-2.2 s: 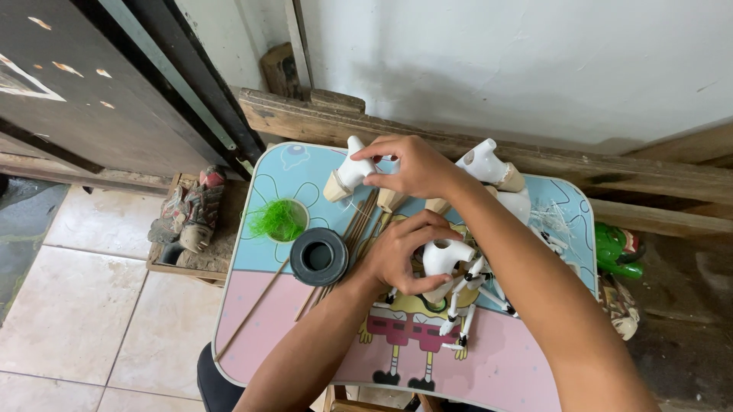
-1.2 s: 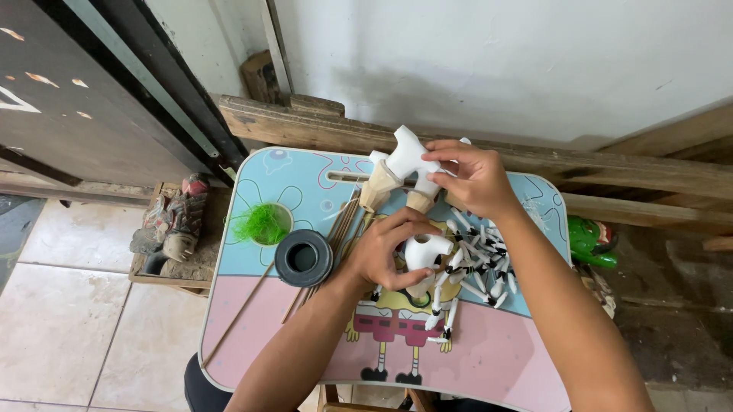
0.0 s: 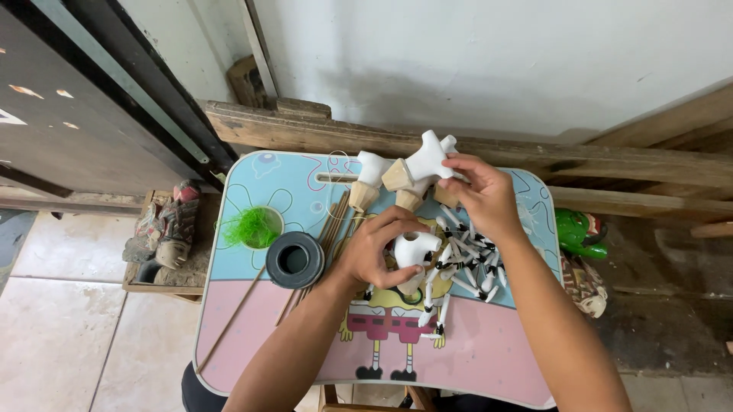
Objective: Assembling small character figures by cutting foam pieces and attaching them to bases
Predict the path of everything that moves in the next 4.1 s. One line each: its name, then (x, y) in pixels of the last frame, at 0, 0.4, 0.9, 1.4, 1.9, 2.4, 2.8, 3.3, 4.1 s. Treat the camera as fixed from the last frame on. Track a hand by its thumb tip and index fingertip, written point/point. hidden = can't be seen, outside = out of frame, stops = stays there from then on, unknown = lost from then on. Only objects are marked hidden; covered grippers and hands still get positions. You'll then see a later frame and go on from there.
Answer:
white puppet torso with neck hole: (413, 251) (415, 251) (412, 252) (431, 276) (392, 288) (392, 286) (394, 284) (396, 274) (398, 275)
white and black jointed puppet arm: (429, 287) (430, 288) (428, 287) (441, 302) (417, 329) (413, 330) (415, 324) (418, 313) (420, 311)
thin white string: (339, 166) (339, 166) (339, 166) (339, 166) (326, 192) (319, 198) (388, 236) (468, 237) (510, 240)
left hand: (424, 271)/(430, 229) (424, 269)/(431, 229) (422, 273)/(427, 230) (438, 297)/(445, 257) (402, 310)/(408, 265) (403, 307)/(408, 264) (404, 302)/(411, 260) (406, 295)/(409, 254) (409, 294)/(413, 253)
right hand: (442, 183)/(446, 163) (432, 186)/(436, 166) (438, 202)/(431, 195) (432, 236)/(431, 224) (392, 260)/(385, 259) (390, 265)/(382, 262) (443, 236)/(437, 231) (486, 231)/(481, 227) (503, 240)/(518, 230)

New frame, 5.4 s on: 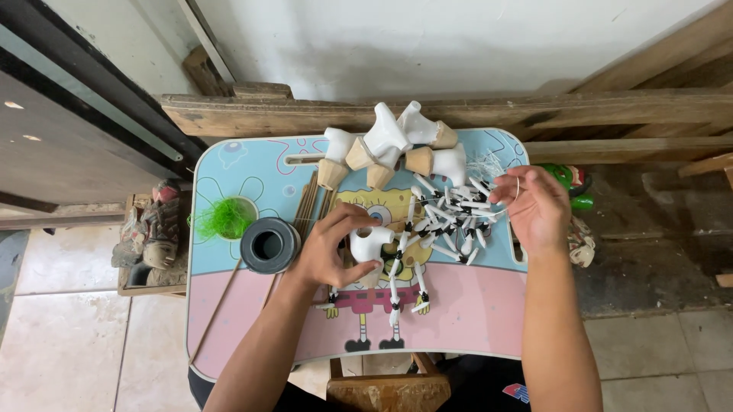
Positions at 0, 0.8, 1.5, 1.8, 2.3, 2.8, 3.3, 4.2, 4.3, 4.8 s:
thin white string: (507, 204) (514, 193) (459, 230) (439, 231) (433, 232) (430, 227) (435, 231) (426, 235) stops
right hand: (531, 176)/(516, 169) (539, 181)/(544, 163) (511, 221)/(480, 232) (461, 230)/(445, 187) (451, 230)/(445, 234) (452, 224)/(437, 218) (460, 224)/(448, 231) (448, 227)/(440, 226) (446, 229)/(439, 227) (440, 235)/(434, 233)

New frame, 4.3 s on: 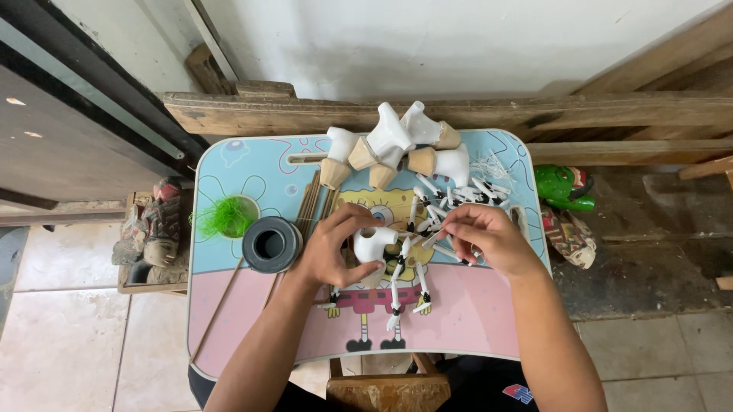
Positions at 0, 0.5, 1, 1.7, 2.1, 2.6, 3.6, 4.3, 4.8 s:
right hand: (449, 229)/(442, 227) (442, 235)/(437, 233) (442, 234)/(435, 234) (438, 238)/(432, 238) (438, 238)/(433, 236) (449, 238)/(442, 234) (441, 240)/(436, 238) (434, 246)/(422, 245) (431, 251)/(423, 246)

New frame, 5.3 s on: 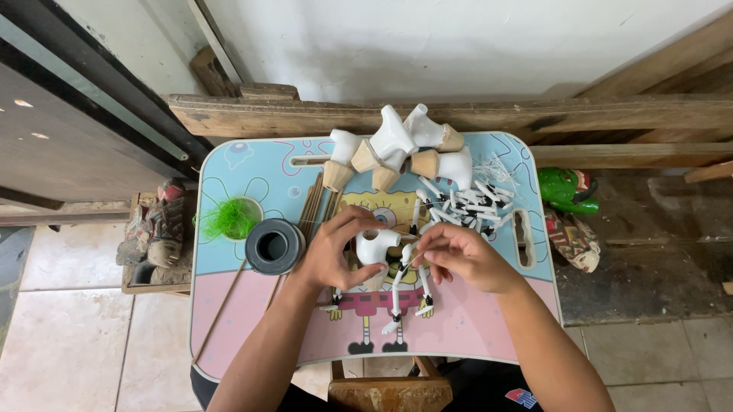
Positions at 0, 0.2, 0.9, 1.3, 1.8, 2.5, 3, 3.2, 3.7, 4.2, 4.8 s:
white puppet torso with neck hole: (374, 246) (374, 246) (375, 246) (375, 246) (376, 247) (370, 243) (371, 252) (369, 249) (371, 241) (391, 248) (392, 250)
white and black jointed puppet arm: (396, 283) (396, 283) (398, 284) (406, 284) (400, 282) (396, 274) (397, 279) (390, 276) (387, 267) (388, 271) (389, 276)
thin white string: (417, 246) (413, 244) (417, 246) (419, 247) (482, 215) (486, 218) (416, 249) (416, 261) (410, 255) (367, 243) (309, 227)
left hand: (385, 266)/(386, 226) (384, 266)/(386, 227) (386, 265)/(388, 226) (386, 265)/(386, 226) (385, 265)/(385, 226) (383, 262)/(378, 220) (385, 274)/(382, 228) (382, 269)/(377, 226) (385, 258)/(376, 217) (405, 267)/(391, 237) (404, 259)/(393, 239)
right hand: (428, 257)/(417, 252) (427, 262)/(410, 246) (413, 274)/(400, 258) (426, 258)/(424, 255) (518, 192)/(513, 190) (508, 209)/(504, 191) (409, 263)/(395, 234) (396, 266)/(396, 251) (412, 242)/(419, 237) (398, 268)/(399, 231) (421, 248)/(408, 232)

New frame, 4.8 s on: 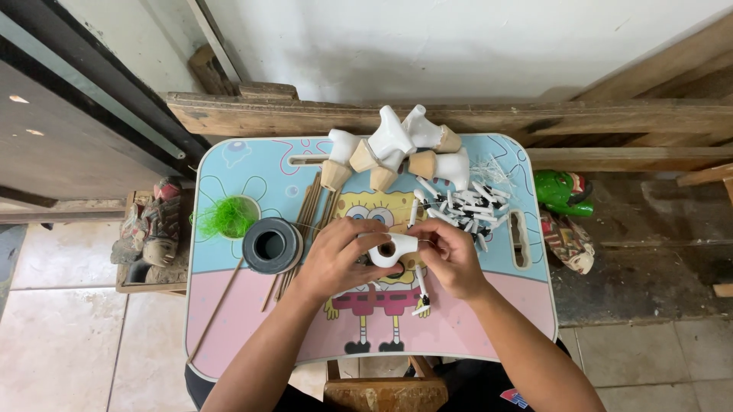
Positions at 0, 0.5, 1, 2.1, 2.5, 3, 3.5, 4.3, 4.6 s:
left hand: (401, 258)/(391, 238) (395, 250)/(390, 235) (392, 251)/(388, 234) (390, 244)/(386, 232) (394, 248)/(390, 235) (390, 248)/(388, 235) (391, 245)/(389, 234) (393, 248)/(388, 236) (395, 249)/(390, 236)
right hand: (419, 248)/(405, 231) (425, 240)/(420, 239) (425, 244)/(421, 237) (422, 243)/(419, 238) (418, 244)/(417, 241) (423, 243)/(418, 240) (423, 247)/(416, 233) stops

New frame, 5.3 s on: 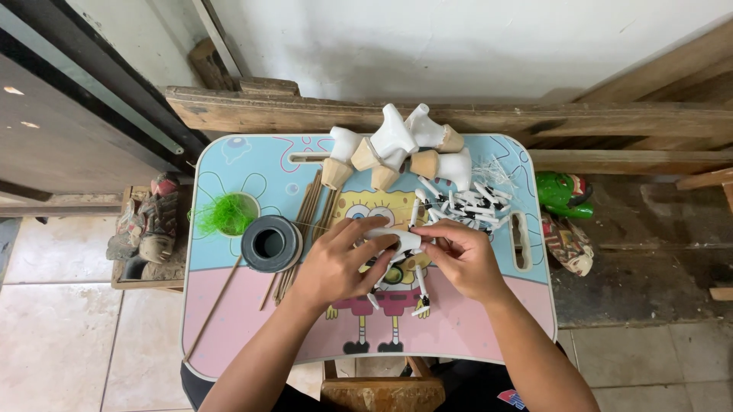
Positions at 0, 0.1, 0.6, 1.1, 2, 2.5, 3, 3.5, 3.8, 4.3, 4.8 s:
white and black jointed puppet arm: (381, 276) (382, 276) (396, 261) (401, 261) (398, 273) stops
thin white string: (309, 225) (309, 224) (311, 225) (313, 226) (343, 231) (362, 234) (357, 235) (351, 232) (347, 231) (349, 232) (388, 238)
left hand: (393, 249)/(398, 240) (394, 248)/(396, 242) (393, 251)/(394, 247) (389, 245)/(390, 245) (371, 240)/(374, 246) (356, 234)/(359, 239) (337, 224)/(343, 227) (328, 227)/(333, 232) (312, 229)/(318, 233) (341, 254)/(344, 228) (371, 242)/(370, 238)
right hand: (423, 247)/(413, 233) (422, 247)/(414, 232) (422, 249)/(411, 233) (419, 251)/(409, 233) (407, 252)/(411, 233) stops

